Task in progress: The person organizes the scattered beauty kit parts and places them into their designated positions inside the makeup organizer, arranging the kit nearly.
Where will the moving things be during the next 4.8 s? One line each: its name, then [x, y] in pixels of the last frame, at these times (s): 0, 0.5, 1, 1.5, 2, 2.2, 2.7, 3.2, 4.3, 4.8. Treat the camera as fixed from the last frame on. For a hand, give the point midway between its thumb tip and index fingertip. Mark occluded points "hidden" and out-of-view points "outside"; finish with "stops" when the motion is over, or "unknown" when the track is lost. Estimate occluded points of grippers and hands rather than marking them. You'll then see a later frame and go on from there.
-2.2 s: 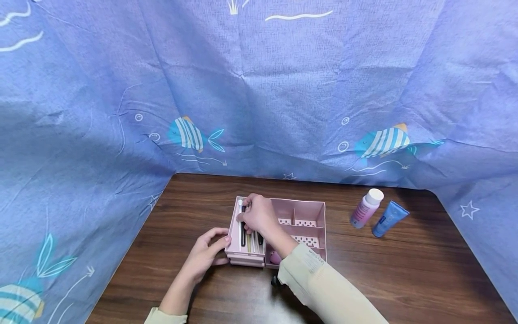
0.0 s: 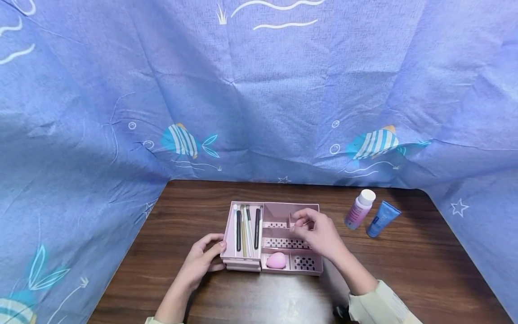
blue cosmetic tube: [383, 219] [383, 219] [383, 219] [383, 219] [383, 219] [383, 219] [383, 218] [383, 218] [366, 213] [334, 205]
right hand: [294, 226] [312, 230] [334, 235] [361, 236] [379, 238] [383, 235] [388, 223] [389, 221] [373, 215] [340, 206]

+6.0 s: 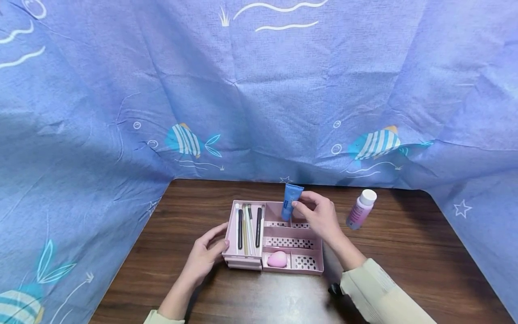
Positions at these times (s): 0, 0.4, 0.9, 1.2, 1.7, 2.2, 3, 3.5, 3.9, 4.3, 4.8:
blue cosmetic tube: [291, 202] [283, 208] [280, 213] [279, 213] stops
right hand: [294, 201] [286, 207] [283, 214] [282, 215] [284, 219] [285, 221] [299, 221] [319, 225] [342, 227] [361, 227] [368, 218]

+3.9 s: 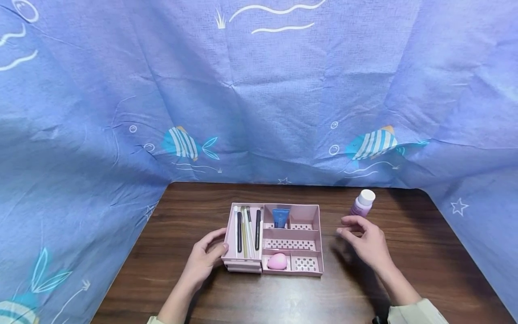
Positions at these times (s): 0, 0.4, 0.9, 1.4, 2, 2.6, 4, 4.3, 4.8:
pink bottle with white cap: [360, 208] [360, 208] [360, 208] [359, 210] [359, 209] [349, 205] [321, 195] [315, 199] [307, 209]
right hand: [341, 228] [360, 227] [367, 218] [365, 210] [365, 209] [356, 205] [327, 196] [319, 198] [312, 210]

